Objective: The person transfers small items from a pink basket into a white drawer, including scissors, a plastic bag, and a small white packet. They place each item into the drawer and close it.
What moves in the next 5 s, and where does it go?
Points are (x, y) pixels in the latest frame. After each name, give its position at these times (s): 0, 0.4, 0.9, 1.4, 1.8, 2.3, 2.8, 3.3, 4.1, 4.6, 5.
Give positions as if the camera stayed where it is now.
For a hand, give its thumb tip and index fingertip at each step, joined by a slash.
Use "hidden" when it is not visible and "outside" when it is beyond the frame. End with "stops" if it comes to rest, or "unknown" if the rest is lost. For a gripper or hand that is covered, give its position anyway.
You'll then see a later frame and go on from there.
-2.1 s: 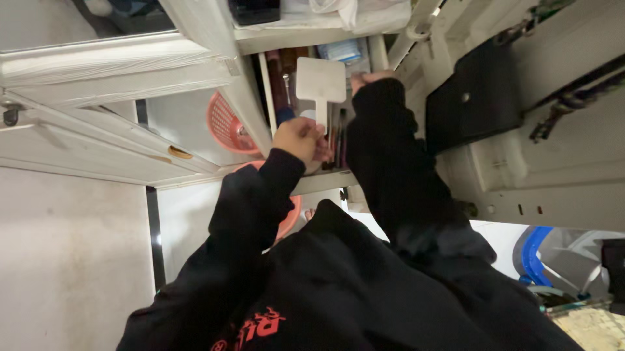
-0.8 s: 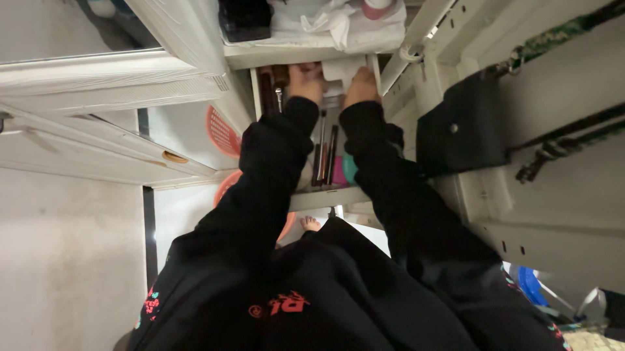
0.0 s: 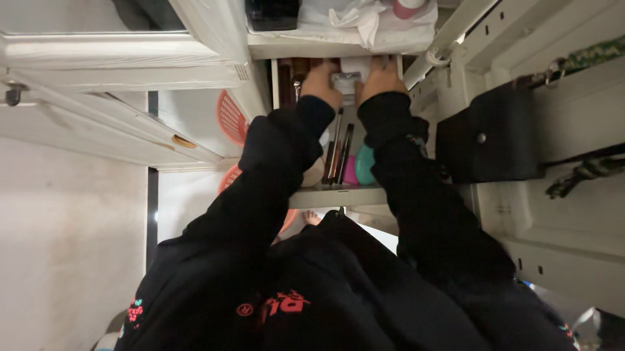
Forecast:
small white packet: hidden hidden hidden hidden hidden hidden hidden hidden (228, 209) (216, 214) (208, 220)
left hand: (332, 84)/(334, 67) (333, 89)/(337, 65) (347, 84)/(333, 62) (308, 102)/(318, 81) (172, 200)/(175, 180) (184, 262)/(183, 252) (206, 245)/(212, 236) (202, 223)/(198, 218) (223, 215)/(224, 211) (217, 215)/(215, 209) (210, 219)/(209, 216)
right hand: (356, 83)/(380, 55) (356, 86)/(380, 56) (358, 77)/(379, 55) (346, 80)/(377, 54) (304, 141)/(322, 121) (254, 263)/(252, 249) (273, 216)/(276, 216) (272, 217)/(260, 209) (230, 205)/(232, 196) (246, 194)/(249, 192) (255, 206)/(256, 202)

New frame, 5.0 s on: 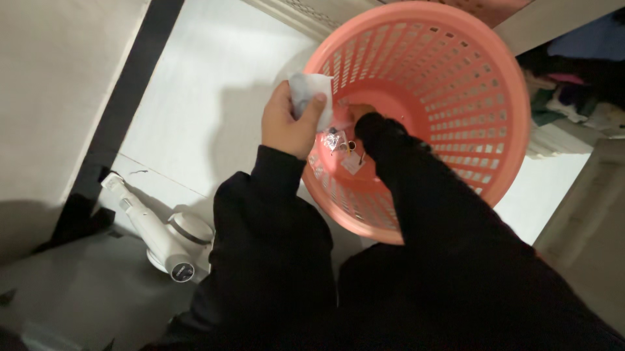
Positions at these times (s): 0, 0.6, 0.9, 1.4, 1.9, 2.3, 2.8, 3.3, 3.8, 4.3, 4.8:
small white packet: (311, 98) (366, 89) (377, 103) (328, 97) (326, 103) (368, 104) hidden hidden hidden hidden hidden
small white packet: hidden (412, 93) (385, 106) (332, 101) (330, 106) (371, 107) hidden hidden hidden hidden hidden
clear packet with black button: (334, 138) (334, 138) (334, 138) (334, 138) (336, 143) (442, 139) (409, 134) (374, 114) (371, 110) (374, 120) (380, 128)
left hand: (321, 99)/(314, 92) (367, 89)/(371, 87) (375, 94)/(378, 98) (323, 88)/(325, 85) (321, 97)/(324, 92) (365, 102)/(366, 95) (385, 93)/(392, 85) (334, 80)/(340, 76) (343, 84)/(350, 79) (341, 76)/(352, 85) (370, 85)/(361, 98)
right hand: (341, 117)/(344, 111) (409, 101)/(399, 98) (382, 117)/(384, 115) (345, 145)/(348, 130) (347, 128)/(345, 117) (435, 118)/(438, 110) (404, 106)/(418, 92) (396, 123)/(400, 124) (349, 136)/(352, 135) (387, 119)/(388, 118) (373, 119)/(373, 115)

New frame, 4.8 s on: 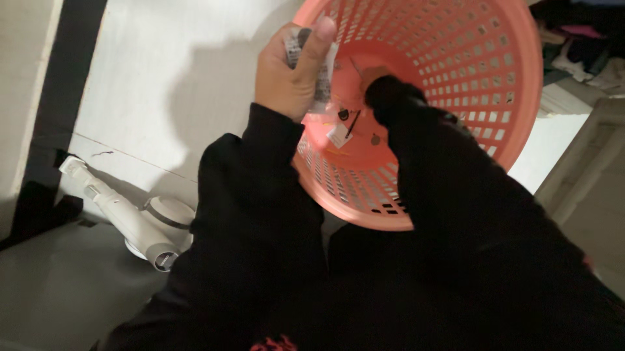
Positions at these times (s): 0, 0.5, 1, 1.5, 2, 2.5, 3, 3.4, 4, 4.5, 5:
clear packet with black button: (312, 66) (308, 81) (340, 66) (341, 68) (329, 71) (329, 75) (334, 80) (336, 81) (320, 89) (344, 97) (325, 70)
small clear zip bag: hidden hidden (367, 73) (377, 62) (366, 70) (359, 73) (366, 75) (363, 74) (352, 85) (356, 91) (345, 62)
left hand: (324, 29)/(321, 48) (342, 54)/(337, 70) (376, 79)/(361, 72) (374, 77)/(367, 60) (357, 74)/(352, 74) (362, 78)/(357, 81) (342, 78)/(344, 65) (347, 81)/(347, 74) (346, 109)/(336, 56) (358, 116)/(360, 61) (362, 85)/(339, 41)
right hand: (352, 80)/(352, 77) (335, 56)/(329, 60) (384, 75)/(392, 54) (389, 67)/(395, 49) (372, 73)/(379, 65) (377, 71)/(374, 71) (391, 65)/(391, 71) (374, 70)/(392, 55) (375, 76)/(384, 77) (368, 71)/(378, 76) (337, 126)/(338, 129)

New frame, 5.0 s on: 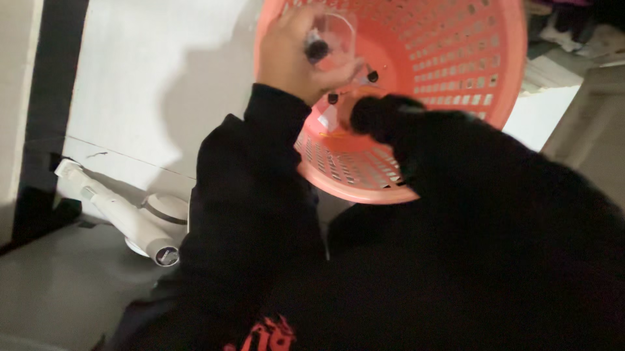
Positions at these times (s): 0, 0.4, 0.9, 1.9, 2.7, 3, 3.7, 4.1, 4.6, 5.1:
clear packet with black button: (316, 51) (319, 37) (320, 47) (313, 44) (359, 51) (360, 50) (335, 38) (322, 34) (333, 50) (330, 53)
small clear zip bag: (337, 41) (338, 29) (340, 35) (329, 35) (375, 41) (378, 43) (362, 26) (355, 23) (360, 59) (350, 53)
yellow hair clips: (332, 136) hidden hidden hidden (405, 13) (395, 25) (373, 13) (360, 22) (368, 64) (347, 60)
left hand: (357, 64)/(328, 18) (357, 55)/(323, 5) (355, 56)/(322, 8) (342, 49)/(320, 11) (385, 66)/(369, 15) (386, 67)/(369, 14) (387, 56)/outside (341, 25)/(329, 18) (345, 56)/(334, 49) (334, 51)/(326, 52)
right hand: (338, 113)/(339, 116) (326, 131)/(327, 133) (326, 132)/(327, 133) (314, 122)/(314, 120) (386, 31)/(387, 20) (378, 39)/(382, 24) (384, 17)/(396, 3) (375, 8)/(376, 1) (351, 74)/(353, 66) (341, 66)/(343, 58)

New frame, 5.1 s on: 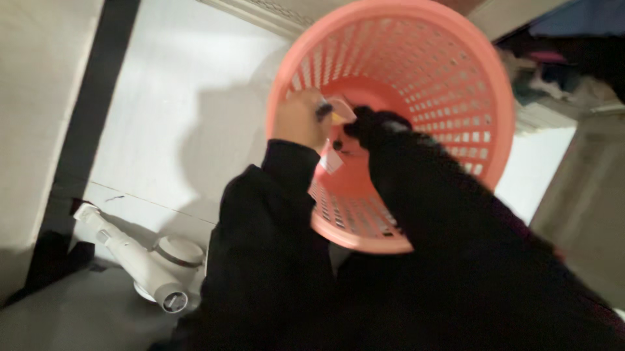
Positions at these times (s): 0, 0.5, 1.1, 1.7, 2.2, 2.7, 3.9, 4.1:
clear packet with black button: (323, 110) (327, 104) (327, 110) (334, 110) (327, 107) (313, 94) (321, 95) (321, 94)
small clear zip bag: (340, 110) (346, 113) (352, 112) (356, 121) (347, 115) (336, 98) (341, 95) (341, 94)
yellow hair clips: (338, 117) (346, 115) (351, 120) (355, 125) (346, 112) (335, 99) (339, 95) (339, 94)
left hand: (326, 109)/(319, 109) (333, 104)/(323, 104) (336, 109)/(327, 109) (343, 110)/(331, 108) (336, 109)/(323, 107) (319, 92)/(305, 93) (329, 93)/(313, 89) (330, 95)/(315, 89)
right hand: (331, 115)/(333, 109) (346, 102)/(350, 97) (401, 108)/(404, 107) (356, 113)/(352, 100) (347, 112)/(357, 106) (353, 145)/(356, 138) (357, 125)/(358, 115) (337, 137)/(336, 128)

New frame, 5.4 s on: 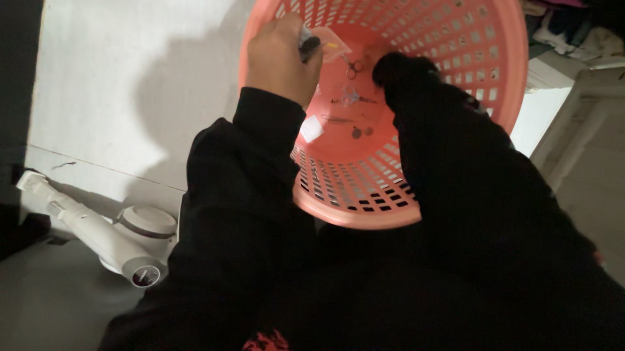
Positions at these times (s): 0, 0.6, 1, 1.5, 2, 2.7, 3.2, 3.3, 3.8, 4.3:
clear packet with black button: (309, 45) (314, 47) (314, 45) (323, 53) (312, 55) (304, 45) (311, 46) (312, 50) (306, 43) (306, 44)
small clear zip bag: (332, 45) (335, 44) (335, 45) (351, 54) (366, 46) (330, 32) (334, 49) (333, 53) (334, 51) (338, 43)
yellow hair clips: (332, 45) (335, 44) (334, 44) hidden hidden (327, 31) (331, 48) (329, 53) (333, 50) (336, 44)
left hand: (316, 44)/(301, 42) (322, 45)/(305, 38) (319, 47)/(302, 40) (344, 53)/(322, 52) (366, 61)/(341, 37) (317, 38)/(302, 39) (319, 46)/(303, 45) (316, 53)/(304, 48) (319, 45)/(306, 50) (323, 44)/(310, 45)
right hand: (351, 71)/(358, 65) (347, 86)/(348, 80) (303, 74)/(297, 62) (368, 53)/(371, 43) (403, 40)/(410, 46) (345, 78)/(358, 57) (340, 51)/(347, 34) (354, 35)/(361, 20) (336, 56)/(344, 45) (350, 13)/(345, 13)

